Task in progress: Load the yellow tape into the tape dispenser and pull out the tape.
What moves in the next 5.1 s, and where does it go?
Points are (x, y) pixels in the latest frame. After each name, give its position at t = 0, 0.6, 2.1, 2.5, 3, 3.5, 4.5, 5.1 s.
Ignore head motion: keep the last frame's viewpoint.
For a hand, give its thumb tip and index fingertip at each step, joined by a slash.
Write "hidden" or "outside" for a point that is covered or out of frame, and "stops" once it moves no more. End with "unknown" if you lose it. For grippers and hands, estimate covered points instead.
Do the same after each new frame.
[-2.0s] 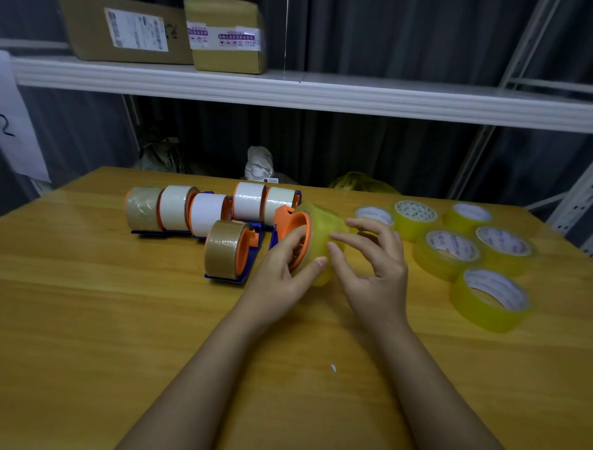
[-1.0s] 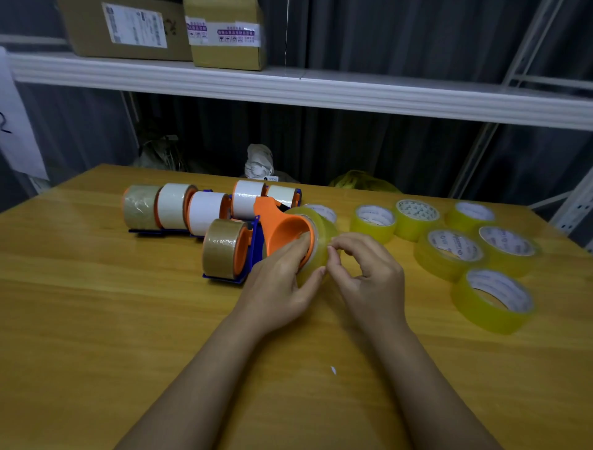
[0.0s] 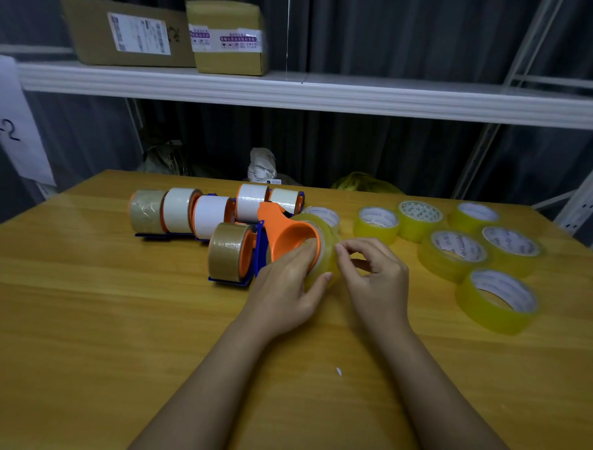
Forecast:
orange and blue dispenser with yellow tape roll: (302, 245) (303, 246) (306, 251) (317, 257) (318, 270) (308, 275) (302, 277) (302, 277)
left hand: (335, 272)/(330, 242) (334, 271)/(333, 246) (336, 268)/(336, 247) (337, 271)/(337, 250) (329, 250)/(314, 273) (285, 218)/(298, 262) (267, 213)/(284, 254) (270, 216)/(284, 255)
right hand: (341, 247)/(337, 244) (341, 246)/(337, 241) (338, 247)/(334, 246) (355, 243)/(351, 246) (356, 241)/(351, 245) (356, 251)/(346, 255) (348, 254)/(335, 251) (347, 255)/(346, 258)

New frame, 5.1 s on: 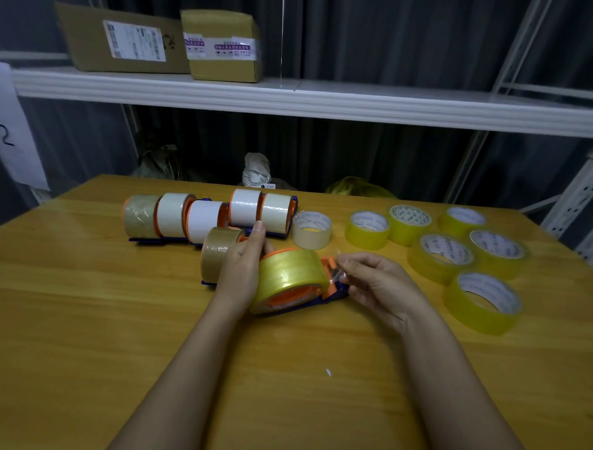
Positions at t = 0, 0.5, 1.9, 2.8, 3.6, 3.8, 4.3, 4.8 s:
orange and blue dispenser with yellow tape roll: (293, 280) (293, 276) (298, 266) (295, 263) (297, 264) (295, 261) stops
left hand: (261, 220)/(275, 259) (269, 224)/(277, 241) (312, 275)/(298, 230) (284, 263)/(280, 235) (308, 271)/(294, 239) (307, 267)/(290, 236) (303, 241)/(287, 235) (297, 242)/(284, 238)
right hand: (336, 259)/(336, 261) (337, 251)/(337, 255) (347, 246)/(347, 257) (358, 244)/(359, 258) (364, 244)/(362, 254) (359, 242)/(359, 253) (354, 247)/(355, 255) (352, 247)/(357, 259)

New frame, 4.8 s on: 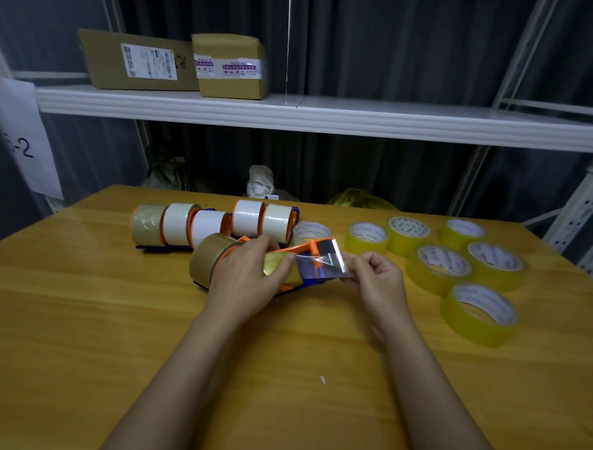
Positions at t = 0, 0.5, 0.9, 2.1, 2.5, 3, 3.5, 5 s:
left hand: (293, 251)/(282, 247) (297, 258)/(284, 253) (298, 263)/(286, 255) (294, 262)/(279, 258) (305, 273)/(272, 259) (301, 272)/(266, 256) (298, 271)/(267, 256) (280, 244)/(275, 245)
right hand: (347, 256)/(352, 268) (350, 253)/(348, 264) (347, 248)/(344, 259) (347, 247)/(344, 257) (344, 246)/(342, 256) (341, 251)/(341, 258) (344, 253)/(342, 256) (357, 246)/(352, 249)

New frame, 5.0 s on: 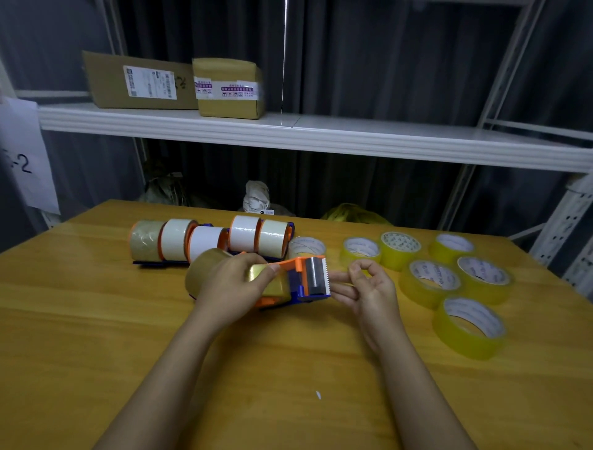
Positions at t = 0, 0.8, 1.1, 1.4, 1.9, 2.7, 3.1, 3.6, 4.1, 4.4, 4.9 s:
orange and blue dispenser with yellow tape roll: (278, 282) (276, 282) (274, 278) (278, 279) (279, 280) (281, 282) (282, 282) (282, 282) (281, 279) (283, 279) (295, 282)
left hand: (277, 260)/(272, 261) (275, 269)/(274, 269) (272, 266)/(272, 266) (277, 266)/(277, 265) (277, 268)/(277, 268) (278, 266)/(279, 267) (280, 265)/(282, 266) (280, 266)/(283, 268) (276, 258)/(281, 264) (269, 253)/(277, 261) (269, 252)/(286, 273)
right hand: (351, 261)/(346, 264) (346, 263)/(351, 252) (360, 257)/(355, 251) (332, 264)/(325, 270) (343, 262)/(341, 260) (343, 262)/(330, 261) (337, 264)/(326, 263) (336, 265)/(329, 267) (332, 261)/(320, 258) (326, 263)/(318, 250) (283, 300)/(327, 239)

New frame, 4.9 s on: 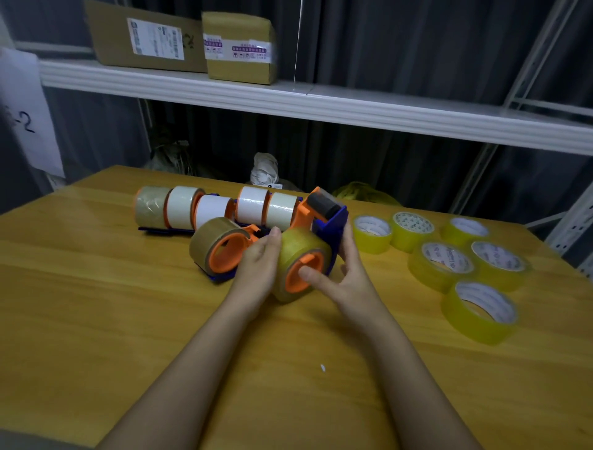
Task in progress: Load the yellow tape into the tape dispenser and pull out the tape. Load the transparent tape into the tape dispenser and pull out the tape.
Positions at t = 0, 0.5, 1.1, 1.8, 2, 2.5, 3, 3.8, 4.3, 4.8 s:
orange and blue dispenser with yellow tape roll: (304, 256) (310, 251) (230, 181) (148, 172) (168, 179) (190, 179) (140, 160) (103, 214) (95, 210) (95, 210)
left hand: (278, 224)/(295, 246) (292, 225)/(308, 223) (218, 144)/(227, 145) (124, 142)/(140, 135) (142, 143)/(152, 155) (146, 125)/(180, 147) (99, 106)/(131, 132) (82, 169)/(94, 196) (133, 162)/(131, 161) (152, 183)/(141, 186)
right hand: (292, 274)/(339, 213) (302, 255)/(357, 205) (237, 141)/(267, 147) (129, 124)/(172, 150) (159, 145)/(180, 156) (225, 153)/(212, 157) (200, 165)/(204, 155) (166, 172)/(154, 168) (181, 176)/(169, 171) (206, 184)/(190, 179)

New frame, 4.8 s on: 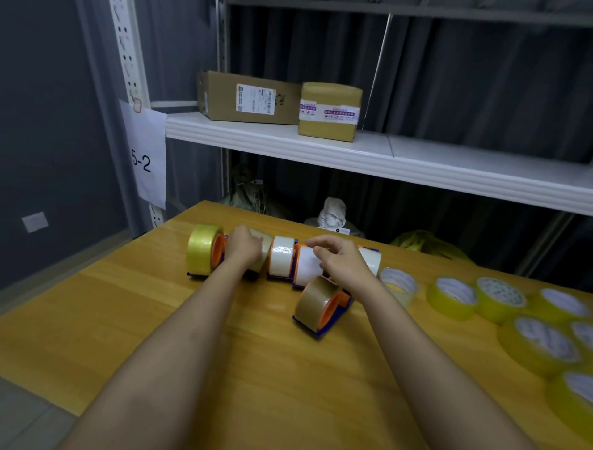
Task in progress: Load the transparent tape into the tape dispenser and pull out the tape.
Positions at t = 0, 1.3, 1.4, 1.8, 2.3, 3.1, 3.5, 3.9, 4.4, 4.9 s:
orange and blue dispenser with translucent tan tape roll: (258, 252) (424, 321) (421, 320) (425, 324) (425, 324) (422, 324) (430, 325) (431, 326) (433, 329) (432, 322)
left hand: (259, 234)/(247, 233) (414, 284)/(417, 294) (404, 288)/(410, 297) (413, 300)/(413, 310) (394, 301)/(415, 309) (389, 289)/(407, 301) (402, 295)/(399, 288) (423, 332)/(412, 291) (420, 331)/(417, 293) (420, 311)/(409, 290)
right hand: (314, 244)/(302, 239) (445, 310)/(443, 297) (454, 309)/(447, 296) (451, 313)/(472, 304) (397, 350)/(429, 302) (451, 315)/(406, 299) (435, 317)/(422, 300) (429, 323)/(423, 304) (431, 322)/(428, 304) (397, 355)/(433, 294)

